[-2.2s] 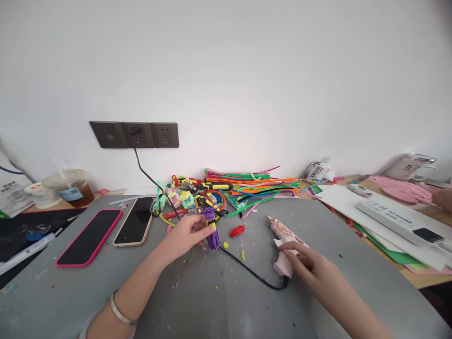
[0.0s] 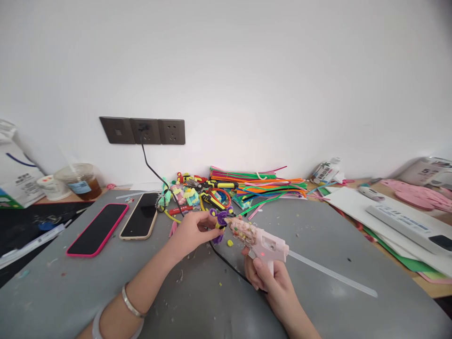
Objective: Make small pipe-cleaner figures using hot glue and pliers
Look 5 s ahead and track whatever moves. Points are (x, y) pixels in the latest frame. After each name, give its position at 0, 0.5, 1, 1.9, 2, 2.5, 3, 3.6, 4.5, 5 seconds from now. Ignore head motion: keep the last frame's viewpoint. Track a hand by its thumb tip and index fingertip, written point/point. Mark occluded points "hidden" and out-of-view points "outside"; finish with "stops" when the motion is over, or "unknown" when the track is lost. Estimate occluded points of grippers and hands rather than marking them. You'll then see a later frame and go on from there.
purple and yellow pipe-cleaner figure: (220, 226) (219, 226) (219, 225) (214, 216) (214, 216) (214, 215) (211, 213) (213, 217) (211, 212) (211, 211)
pink hot glue gun: (263, 245) (263, 245) (263, 247) (295, 240) (302, 237) (292, 232) (272, 245) stops
small yellow pipe-cleaner coil: (230, 243) (230, 243) (230, 243) (230, 243) (230, 243) (230, 243) (230, 243) (237, 217) (210, 192) (209, 192)
left hand: (224, 231)/(218, 229) (225, 230)/(220, 229) (223, 230)/(220, 227) (218, 219)/(211, 220) (218, 218)/(211, 219) (218, 216)/(210, 220) (216, 212)/(207, 218) (217, 215)/(210, 219) (215, 209)/(207, 214) (216, 209)/(206, 215)
right hand: (255, 257)/(244, 260) (254, 255)/(242, 257) (251, 258)/(241, 258) (295, 241)/(268, 245) (300, 234)/(278, 242) (289, 247)/(285, 249) (243, 240)/(237, 244) (239, 219)/(240, 223) (216, 188)/(213, 194) (216, 189)/(214, 195)

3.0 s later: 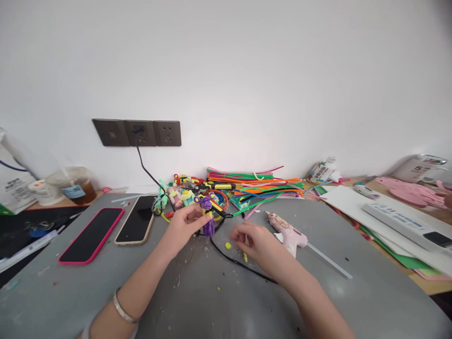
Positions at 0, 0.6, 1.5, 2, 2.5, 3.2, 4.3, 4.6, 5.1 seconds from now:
small yellow pipe-cleaner coil: (228, 246) (234, 220) (206, 195) (206, 195) (205, 197) (206, 198) (208, 199) (208, 200) (204, 196)
right hand: (241, 243)/(235, 246) (237, 221)/(237, 226) (212, 191)/(210, 197) (212, 191)/(211, 198) (213, 191)/(210, 200) (213, 194)/(210, 202) (216, 196)/(215, 202) (216, 196)/(216, 203) (224, 168)/(228, 177)

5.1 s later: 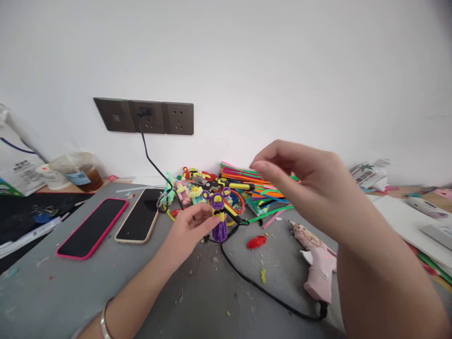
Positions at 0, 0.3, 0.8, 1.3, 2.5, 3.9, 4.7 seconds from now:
purple and yellow pipe-cleaner figure: (219, 218) (221, 220) (228, 230) (186, 193) (243, 262) stops
black and yellow pliers: hidden hidden hidden hidden (219, 202) (219, 190) (304, 154)
small yellow pipe-cleaner coil: (218, 199) (216, 199) (219, 203) (172, 176) hidden hidden hidden
left hand: (224, 216)/(215, 222) (222, 216)/(217, 215) (228, 224)/(223, 221) (198, 200)/(192, 189) (193, 212)/(194, 219) (203, 207)/(199, 207) (207, 206)/(204, 209)
right hand: (253, 166)/(256, 180) (313, 165)/(306, 194) (226, 234)/(233, 227) (299, 249)/(297, 247) (369, 299)/(352, 295) (225, 199)/(228, 199) (313, 183)/(304, 214)

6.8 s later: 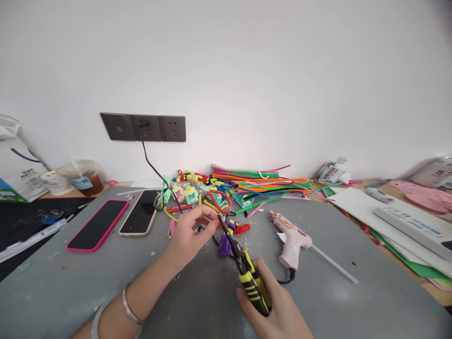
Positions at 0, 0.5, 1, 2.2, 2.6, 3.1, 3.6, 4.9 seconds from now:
black and yellow pliers: (242, 262) (242, 262) (242, 261) (203, 186) stops
tiny pipe-cleaner snippet: (218, 218) (220, 219) (220, 219) (200, 196) (215, 209) (221, 220) (226, 231) hidden
left hand: (215, 220)/(217, 223) (218, 221)/(218, 226) (217, 221)/(218, 226) (195, 197)/(196, 204) (211, 210)/(211, 216) (219, 218)/(219, 225) (225, 228)/(225, 234) (224, 219)/(218, 227)
right hand: (240, 284)/(244, 279) (239, 283)/(243, 281) (241, 288)/(244, 282) (202, 183)/(201, 179) (214, 211)/(216, 213) (221, 220)/(224, 223) (226, 229)/(229, 232) (237, 216)/(237, 212)

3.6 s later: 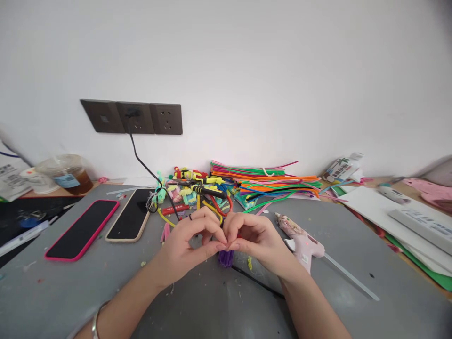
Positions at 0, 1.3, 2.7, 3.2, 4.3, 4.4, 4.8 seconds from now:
pink hot glue gun: (304, 243) (304, 243) (295, 234) (293, 248) (272, 259) stops
left hand: (225, 242)/(225, 249) (224, 229)/(217, 237) (220, 268)/(219, 275) (215, 270)/(213, 274) stops
right hand: (227, 244)/(231, 246) (241, 228)/(241, 221) (302, 264)/(307, 240) (289, 271)/(285, 288) (265, 272)/(264, 293) stops

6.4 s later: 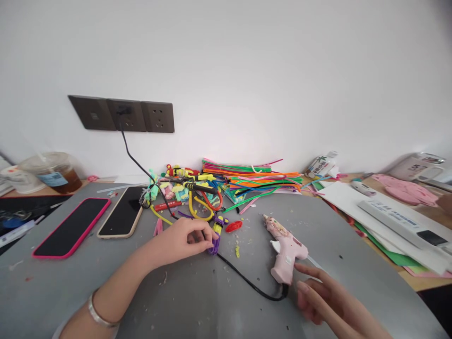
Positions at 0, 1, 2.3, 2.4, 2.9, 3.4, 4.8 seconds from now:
left hand: (212, 243)/(208, 249) (217, 229)/(214, 237) (212, 237)/(207, 242) stops

